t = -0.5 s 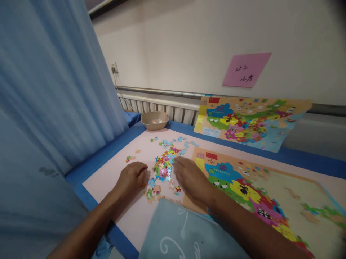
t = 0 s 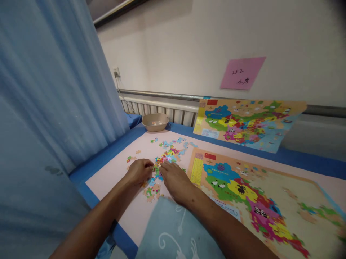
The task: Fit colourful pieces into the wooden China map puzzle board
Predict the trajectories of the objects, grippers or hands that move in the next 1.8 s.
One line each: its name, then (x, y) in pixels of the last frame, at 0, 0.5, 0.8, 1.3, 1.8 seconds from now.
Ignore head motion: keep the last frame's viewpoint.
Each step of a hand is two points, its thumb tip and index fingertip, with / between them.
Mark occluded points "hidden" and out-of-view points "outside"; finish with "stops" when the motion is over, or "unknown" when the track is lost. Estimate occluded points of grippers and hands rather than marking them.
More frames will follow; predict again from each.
left hand: (149, 168)/(154, 168) (152, 169)/(153, 171) (155, 165)/(152, 169) stops

